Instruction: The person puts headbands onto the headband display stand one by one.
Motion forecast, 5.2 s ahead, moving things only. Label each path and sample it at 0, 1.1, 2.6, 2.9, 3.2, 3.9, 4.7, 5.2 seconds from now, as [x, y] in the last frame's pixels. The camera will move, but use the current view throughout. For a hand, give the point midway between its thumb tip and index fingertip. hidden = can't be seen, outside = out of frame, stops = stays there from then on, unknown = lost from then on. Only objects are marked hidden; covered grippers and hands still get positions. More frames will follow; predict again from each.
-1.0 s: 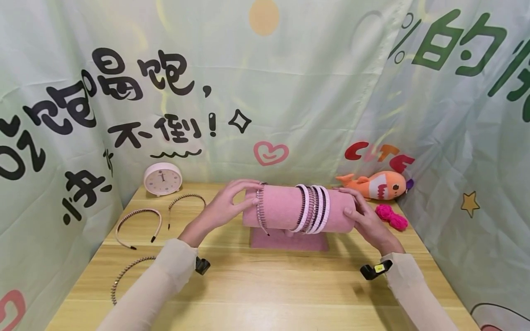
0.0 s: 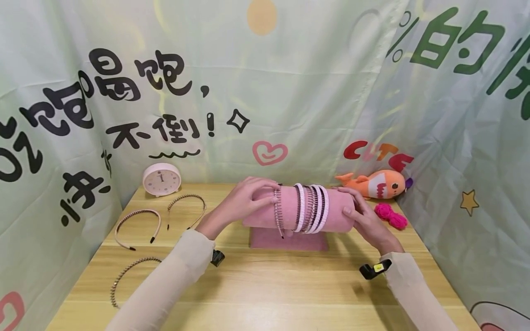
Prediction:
left hand: [283, 195] [289, 197] [218, 195] [186, 202] [164, 218] [145, 254] [141, 265] [142, 263]

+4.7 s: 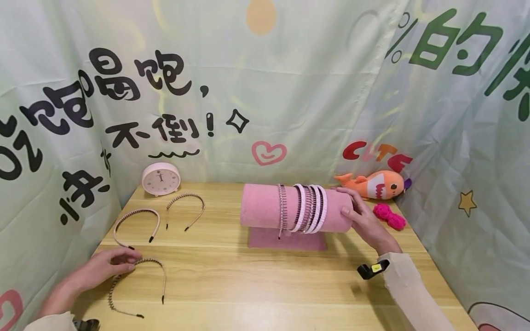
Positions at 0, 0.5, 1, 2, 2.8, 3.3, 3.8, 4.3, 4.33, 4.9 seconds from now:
brown wavy headband: [128, 267] [128, 265] [128, 264] [134, 259] [139, 253] [144, 245] [161, 223] [185, 206] [185, 206] [212, 200]
left hand: [140, 264] [140, 263] [140, 261] [139, 257] [146, 250] [149, 242] [165, 221] [191, 203] [193, 203] [216, 195]

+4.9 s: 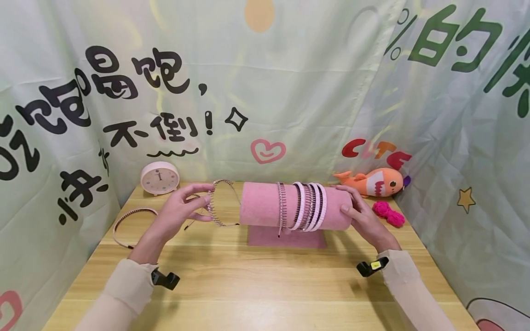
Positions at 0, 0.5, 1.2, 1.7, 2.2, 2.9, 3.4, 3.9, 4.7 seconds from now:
brown wavy headband: [211, 199] [233, 200] [245, 202] [248, 203] [264, 204] [275, 204] stops
left hand: [216, 194] [237, 191] [251, 190] [255, 190] [270, 190] [279, 189] [280, 189] [271, 185] [201, 179]

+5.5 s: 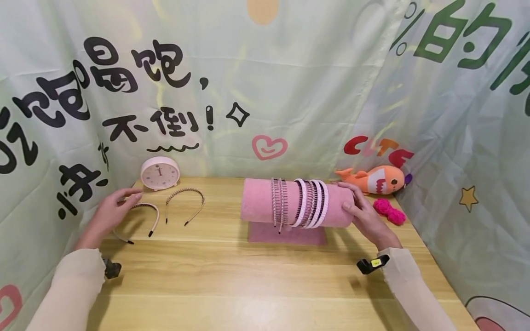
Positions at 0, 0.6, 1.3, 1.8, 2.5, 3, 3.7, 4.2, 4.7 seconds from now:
pale pink toothed headband: [136, 206] [134, 206] [133, 207] [129, 210] [120, 214] [114, 224] [112, 230] [115, 220] [131, 205]
left hand: [143, 193] [133, 209] [132, 216] [126, 218] [120, 217] [118, 223] [119, 227] [119, 212] [133, 196]

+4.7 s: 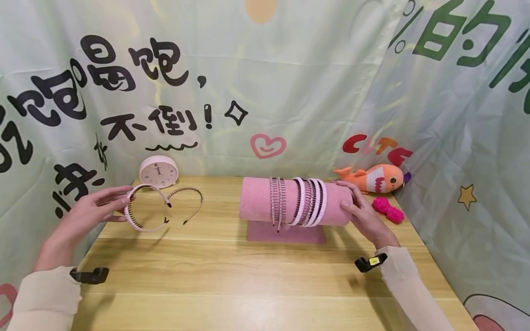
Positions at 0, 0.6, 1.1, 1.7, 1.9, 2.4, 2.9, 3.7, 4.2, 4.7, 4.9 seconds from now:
pale pink toothed headband: [128, 204] [154, 198] [177, 195] [205, 192] [212, 192] [231, 196] [243, 197] [245, 197] [259, 199] [265, 199] [266, 199]
left hand: [132, 195] [158, 186] [183, 181] [210, 179] [219, 179] [239, 181] [250, 182] [252, 188] [266, 190] [273, 189] [272, 189]

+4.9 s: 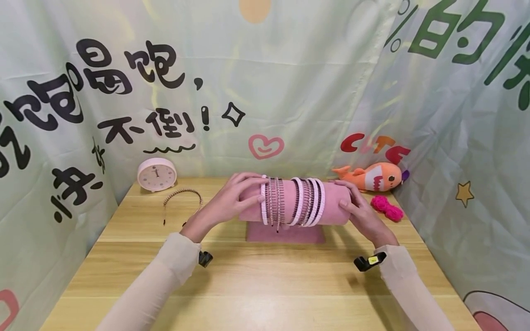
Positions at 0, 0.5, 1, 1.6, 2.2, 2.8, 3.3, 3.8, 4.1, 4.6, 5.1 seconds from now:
thin beige wavy headband: [178, 191] [178, 191] [178, 191] [178, 191] [178, 191] [181, 193] [182, 194] [181, 197] [180, 200] [178, 207] [175, 211]
left hand: [271, 190] [262, 185] [221, 175] [189, 185] [181, 195] [180, 201] [183, 201] [181, 202] [181, 204] [182, 211] [181, 212]

